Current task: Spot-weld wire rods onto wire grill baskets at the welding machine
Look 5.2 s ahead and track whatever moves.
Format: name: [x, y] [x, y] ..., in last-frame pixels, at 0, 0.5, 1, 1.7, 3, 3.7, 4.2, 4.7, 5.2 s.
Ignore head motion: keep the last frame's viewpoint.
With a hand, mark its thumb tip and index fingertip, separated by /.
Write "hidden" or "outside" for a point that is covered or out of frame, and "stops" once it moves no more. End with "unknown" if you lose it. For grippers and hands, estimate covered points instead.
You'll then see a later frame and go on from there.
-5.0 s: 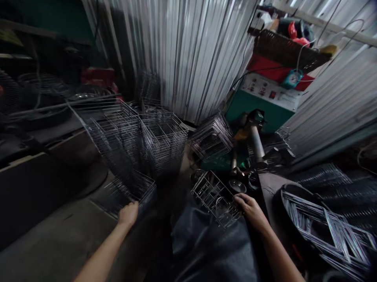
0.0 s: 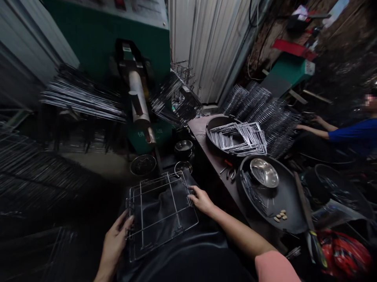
wire grill basket panel: [161, 212] [162, 213] [162, 214] [158, 216] [160, 196] [161, 195] [163, 219] stops
flat wire grid frame: hidden hidden hidden hidden [82, 141] [61, 127] [107, 194] [159, 210] [161, 212]
right hand: [189, 196]/[186, 189] [187, 194]/[183, 186] [190, 197]/[186, 189] [169, 208]/[168, 187] [168, 205]/[165, 197] [170, 204]/[166, 197] [178, 195]/[177, 174] [183, 194]/[179, 183] [185, 197]/[181, 186]

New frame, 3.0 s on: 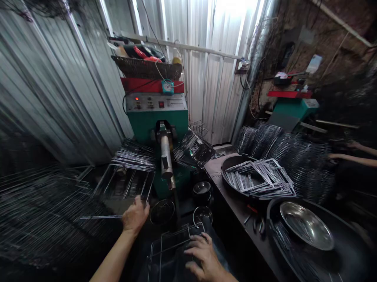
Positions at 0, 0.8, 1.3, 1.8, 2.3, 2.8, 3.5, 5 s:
wire grill basket panel: [176, 255] [177, 253] outside outside outside outside outside [179, 281]
flat wire grid frame: [121, 192] [113, 183] [131, 246] [174, 275] [176, 279] outside [173, 281] [177, 279]
left hand: [146, 201]/[138, 196] [120, 190]/[111, 188] [96, 272]/[110, 260] [141, 275]/[141, 262] outside/[144, 269] outside/[144, 275] outside outside
right hand: [184, 270]/[180, 256] [186, 268]/[182, 257] [193, 253]/[193, 224] [200, 253]/[195, 235] [203, 258]/[198, 241] [204, 262]/[199, 244] outside/[200, 251] outside/[204, 244]

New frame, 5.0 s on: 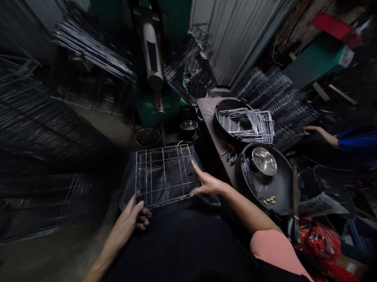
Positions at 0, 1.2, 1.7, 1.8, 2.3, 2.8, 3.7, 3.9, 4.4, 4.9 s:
left hand: [145, 200]/[140, 193] [138, 196]/[131, 186] [137, 195]/[133, 183] [137, 195]/[134, 183] [140, 200]/[136, 186] [143, 203]/[134, 183] [144, 198]/[134, 183] [145, 199]/[135, 181] [144, 199]/[134, 183] [144, 204]/[134, 181]
right hand: [188, 199]/[190, 160] [190, 170]/[187, 160] [190, 170]/[187, 155] [190, 170]/[186, 155] [191, 171]/[187, 158] [184, 188]/[189, 162] [183, 201]/[186, 165] [180, 201]/[170, 184] [157, 204]/[154, 199] [156, 205]/[153, 201]

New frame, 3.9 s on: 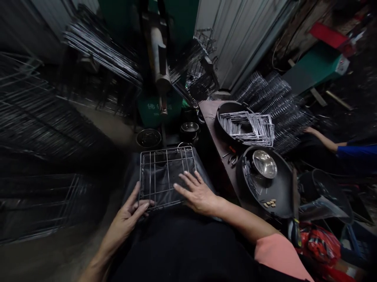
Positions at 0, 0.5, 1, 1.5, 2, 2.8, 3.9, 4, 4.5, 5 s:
left hand: [150, 201]/[138, 183] [148, 201]/[136, 184] [149, 205]/[137, 182] [147, 202]/[142, 193] [152, 204]/[150, 200] [152, 204]/[152, 197] [142, 199]/[137, 195] [144, 200]/[138, 196] [130, 183]/[133, 184] [140, 176]/[140, 176]
right hand: [183, 203]/[173, 186] [161, 206]/[157, 200] [159, 207]/[155, 203] [158, 207]/[155, 203] [158, 208]/[156, 204] [159, 208]/[156, 204] [191, 170]/[191, 168] [192, 171]/[191, 167] [193, 169]/[187, 169] [193, 167]/[189, 166]

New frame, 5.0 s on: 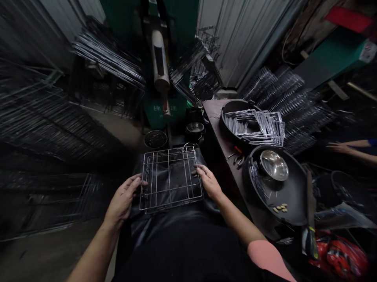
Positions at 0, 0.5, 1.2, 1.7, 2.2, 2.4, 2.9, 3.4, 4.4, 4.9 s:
flat wire grid frame: [170, 178] [171, 178] [170, 178] [171, 177] [219, 128] [221, 126] [175, 174] [172, 172] [176, 176] [176, 179]
left hand: [141, 177]/[143, 176] [141, 176]/[146, 177] [167, 202]/[142, 187] [165, 200]/[146, 186] [154, 179]/[141, 160] [149, 175]/[151, 150] [152, 176]/[156, 156] [152, 172]/[149, 163] [155, 171]/[147, 162] [156, 176]/[146, 163]
right hand: [195, 167]/[191, 166] [193, 170]/[193, 164] [166, 206]/[167, 204] [158, 208]/[165, 203] [227, 125]/[225, 131] [227, 143]/[225, 142] [175, 194]/[172, 196] [185, 175]/[182, 167] [199, 163]/[195, 154] [199, 167]/[196, 157]

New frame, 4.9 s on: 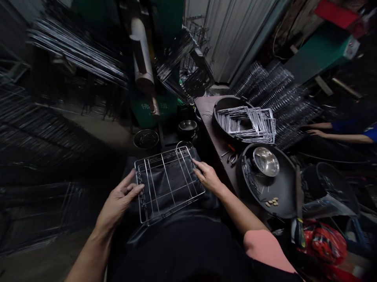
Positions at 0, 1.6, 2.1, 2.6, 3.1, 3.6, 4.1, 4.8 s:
left hand: [145, 183]/[135, 168] [146, 175]/[138, 159] [144, 177]/[136, 159] [141, 181]/[135, 165] [152, 215]/[150, 217] [153, 215]/[150, 215] [154, 217]/[156, 219] [155, 218]/[153, 218]
right hand: [193, 170]/[188, 159] [165, 215]/[163, 203] [164, 209]/[160, 207] [163, 209]/[160, 206] [164, 209]/[161, 207] [164, 211]/[161, 208] [178, 204]/[176, 189] [194, 183]/[193, 171]

